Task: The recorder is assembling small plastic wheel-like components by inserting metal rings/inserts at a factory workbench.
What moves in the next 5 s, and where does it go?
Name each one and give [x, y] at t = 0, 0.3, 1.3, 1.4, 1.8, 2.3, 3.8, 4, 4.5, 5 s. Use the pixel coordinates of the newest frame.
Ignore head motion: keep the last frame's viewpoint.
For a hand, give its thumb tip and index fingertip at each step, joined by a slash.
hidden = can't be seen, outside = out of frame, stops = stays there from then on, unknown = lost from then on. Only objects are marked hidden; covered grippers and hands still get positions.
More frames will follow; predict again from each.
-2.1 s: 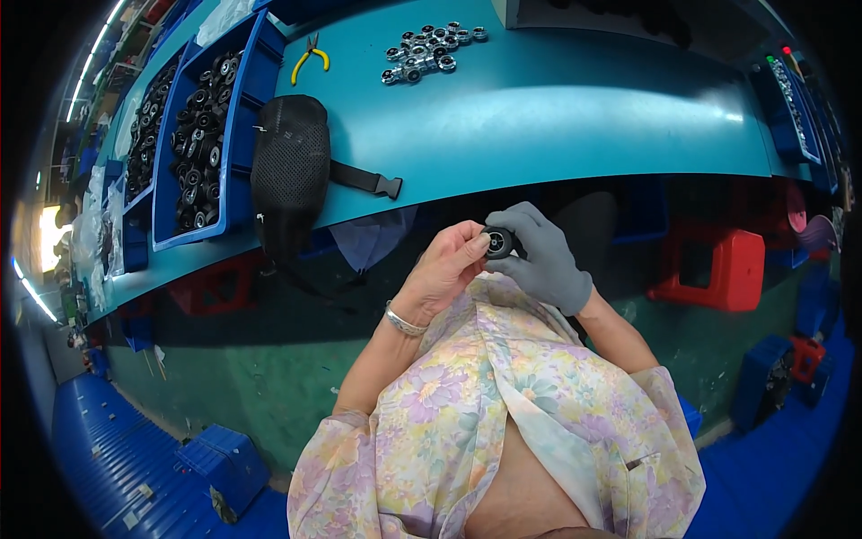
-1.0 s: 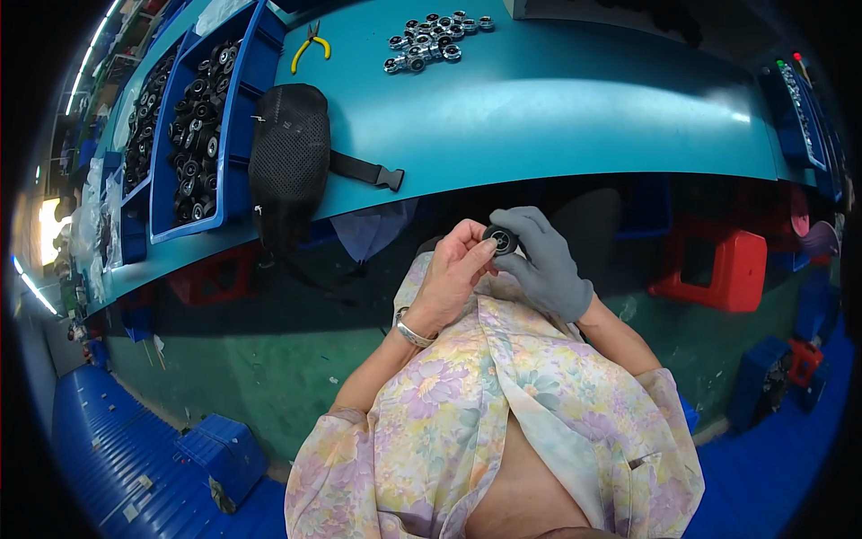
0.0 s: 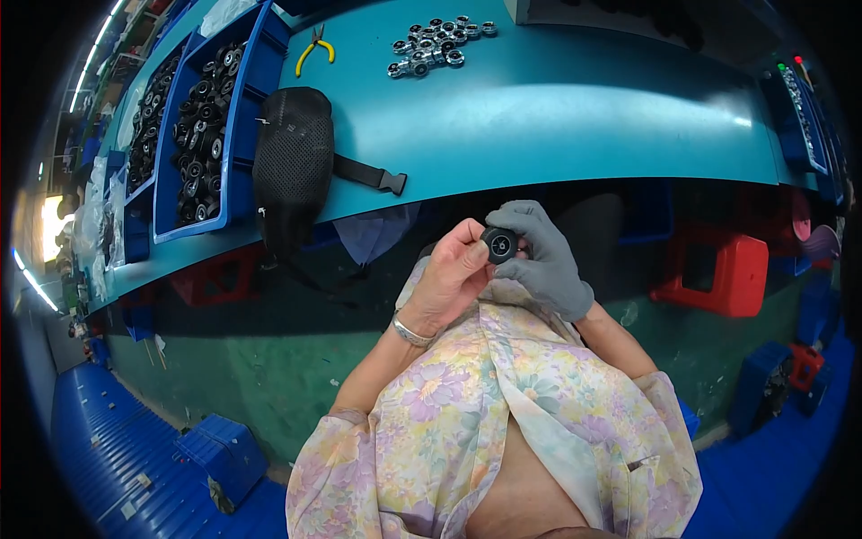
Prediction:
black wheel with chrome hub: [500, 245] [503, 246] [428, 217] [274, 143] hidden hidden hidden hidden hidden hidden
black rubber tire: hidden hidden hidden hidden hidden hidden hidden [419, 176] [414, 177] [467, 176]
chrome hub insert: [455, 58] [455, 58] [455, 58] [455, 58] [455, 58] [455, 58] [455, 58] [455, 58] [469, 87] [502, 157]
left hand: [493, 247]/[495, 238] [509, 266]/[493, 212] [440, 230]/[408, 192] [310, 157]/[263, 131] [459, 166]/[450, 130] [507, 170]/[502, 148] [436, 168]/[452, 178] [399, 157]/[432, 164] [369, 152]/[433, 172] [436, 158]/[473, 155]
right hand: [500, 269]/[497, 219] [532, 229]/[493, 226] [538, 218]/[483, 231] [542, 217]/[491, 231] [531, 232]/[503, 235] [593, 36]/[588, 28] [493, 99]/[493, 100] [465, 74]/[470, 54] [478, 98]/[479, 84] [510, 173]/[500, 148]

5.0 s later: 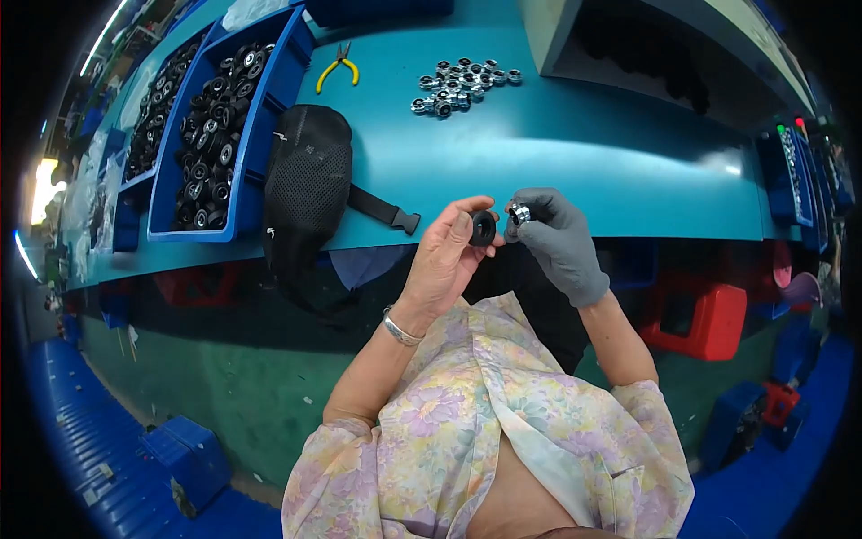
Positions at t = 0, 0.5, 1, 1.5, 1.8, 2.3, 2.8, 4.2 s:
black rubber tire: [482, 228] [523, 254] [539, 259] [529, 271] [523, 282] hidden hidden [496, 279]
chrome hub insert: [520, 214] [548, 260] [554, 270] [539, 282] [529, 294] hidden hidden [498, 284]
left hand: [457, 208]/[489, 206] [517, 251]/[525, 227] [544, 274]/[540, 242] [530, 285]/[530, 252] [513, 295]/[522, 261] [505, 276]/[509, 255] [499, 276]/[492, 257] [490, 282]/[490, 268]
right hand: [522, 228]/[515, 202] [538, 274]/[547, 245] [535, 284]/[553, 264] [531, 283]/[536, 258] [525, 292]/[527, 274] [517, 267]/[515, 256] [504, 262]/[497, 258] [503, 283]/[501, 270]

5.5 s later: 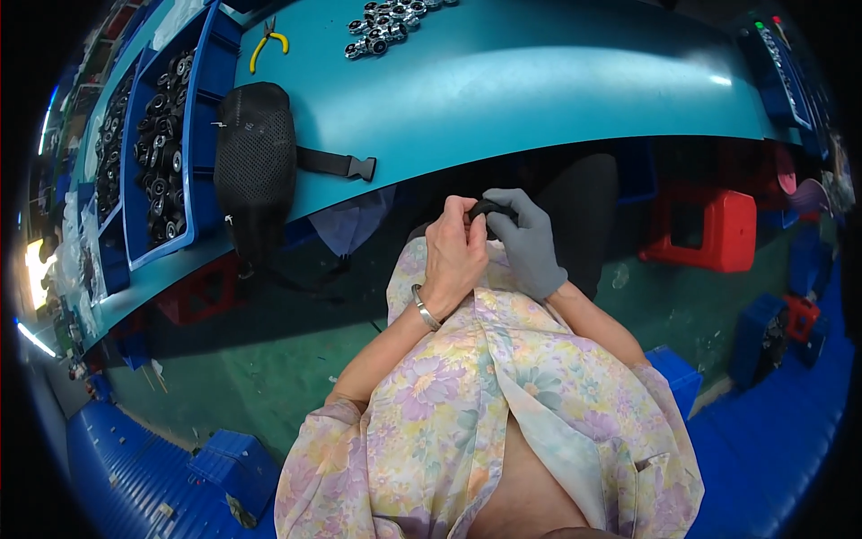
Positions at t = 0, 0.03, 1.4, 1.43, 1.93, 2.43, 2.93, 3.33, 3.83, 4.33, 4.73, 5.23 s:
black rubber tire: [485, 214] [486, 213] [481, 231] [480, 231] [474, 221] [497, 226] [492, 230] [496, 221] [368, 201] hidden hidden hidden
chrome hub insert: hidden hidden [479, 231] [479, 231] [474, 221] [497, 226] [492, 230] [496, 222] hidden hidden hidden hidden
left hand: [482, 219]/[475, 209] [482, 217]/[474, 208] [466, 220]/[485, 228] [465, 218]/[484, 226] [489, 247]/[468, 191] [516, 256]/[500, 208] [516, 257]/[496, 211] [482, 237]/[490, 203] [382, 206]/[343, 179] [469, 171]/[467, 131] [500, 149]/[490, 107] [501, 150]/[489, 111]
right hand: [493, 220]/[491, 203] [493, 218]/[491, 201] [466, 258]/[482, 222] [464, 258]/[482, 222] [505, 213]/[479, 202] [519, 212]/[486, 222] [512, 206]/[477, 228] [482, 239]/[490, 203] [521, 241]/[508, 204] [529, 205]/[521, 180] [579, 15]/[575, 7] outside

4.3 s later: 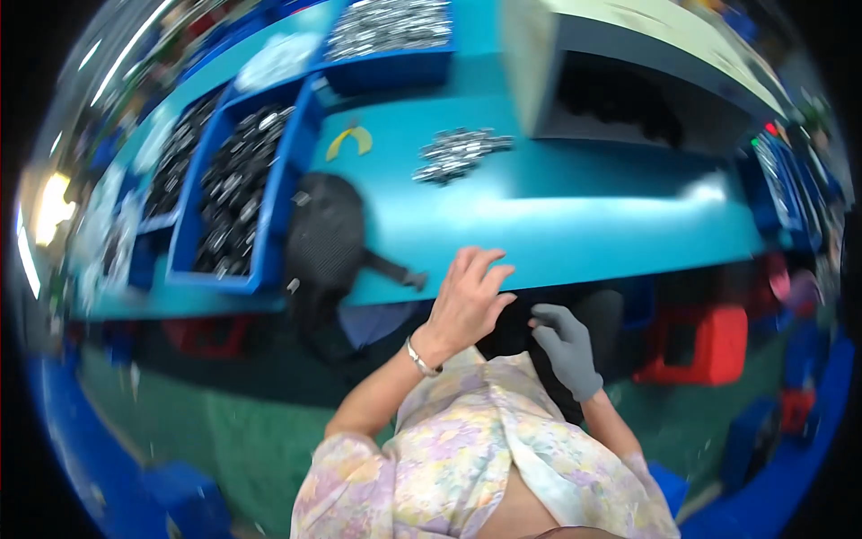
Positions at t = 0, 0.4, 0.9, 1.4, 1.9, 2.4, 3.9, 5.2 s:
black rubber tire: hidden hidden hidden [536, 266] [499, 265] [459, 265] [536, 307] [521, 324]
chrome hub insert: [502, 143] [502, 143] [502, 143] [502, 143] [502, 143] [521, 166] [543, 314] hidden
left hand: [503, 298]/[508, 268] [527, 282]/[526, 247] [527, 283]/[524, 251] [547, 275]/[537, 242] [475, 281]/[484, 298] [433, 243]/[473, 259] [536, 318]/[535, 290] [510, 333]/[516, 316]
right hand: [542, 331]/[539, 310] [607, 171]/[605, 162] [586, 125]/[583, 118] [541, 261]/[534, 276] [529, 188]/[530, 174] [524, 174]/[525, 165] [538, 315]/[539, 295] [516, 329]/[524, 324]

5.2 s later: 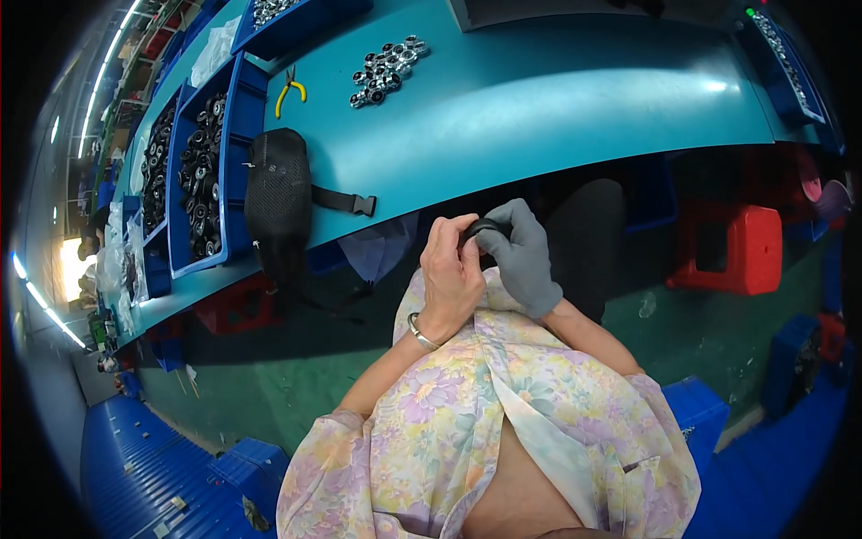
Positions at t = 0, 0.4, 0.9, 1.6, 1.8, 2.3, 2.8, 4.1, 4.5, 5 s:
black rubber tire: [483, 229] [477, 224] [464, 217] [471, 244] [468, 256] [470, 267] [465, 266] [482, 284] [480, 284] [471, 270]
chrome hub insert: hidden [475, 229] [463, 220] [464, 245] [465, 252] [466, 268] [462, 268] [478, 282] [474, 283] [465, 270]
left hand: [472, 242]/[474, 220] [471, 232]/[469, 219] [462, 226]/[453, 212] [465, 252]/[468, 229] [465, 265]/[464, 246] [463, 272]/[465, 255] [459, 270]/[465, 259] [493, 314]/[488, 262] [494, 309]/[481, 265] [477, 287]/[455, 254]
right hand: [479, 236]/[488, 228] [481, 225]/[480, 218] [477, 218]/[472, 212] [478, 252]/[477, 231] [478, 264]/[475, 246] [477, 269]/[475, 259] [476, 276]/[471, 253] [494, 287]/[465, 238] [495, 285]/[460, 252] [480, 269]/[471, 269]

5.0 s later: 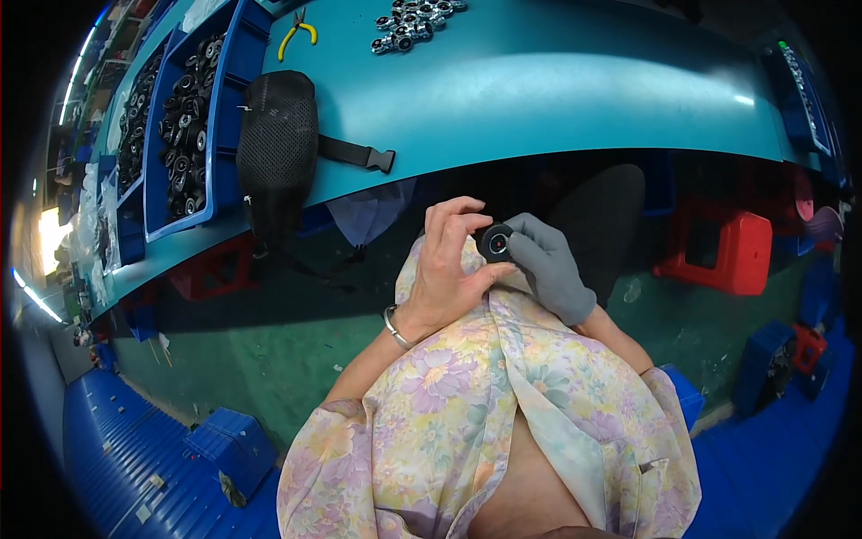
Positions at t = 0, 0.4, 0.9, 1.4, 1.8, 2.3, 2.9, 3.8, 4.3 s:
black rubber tire: [497, 243] [489, 236] [489, 236] [483, 230] [483, 232] [481, 249] [478, 245] [476, 249] [483, 234]
chrome hub insert: [498, 243] [489, 236] [491, 238] [483, 230] [481, 233] [480, 250] [475, 245] [475, 250] [483, 234]
left hand: [503, 262]/[486, 224] [479, 238]/[479, 218] [481, 237]/[483, 222] [470, 229]/[476, 223] [469, 225]/[481, 228] [475, 234]/[474, 246] [466, 229]/[470, 243] [470, 230]/[470, 245] [480, 249]/[470, 220]
right hand: [508, 242]/[497, 241] [502, 242]/[495, 236] [501, 235]/[497, 230] [495, 234]/[493, 234] [493, 235]/[491, 236] [494, 245]/[492, 239] [487, 233]/[490, 242] [486, 245]/[489, 246] [493, 228]/[492, 239]

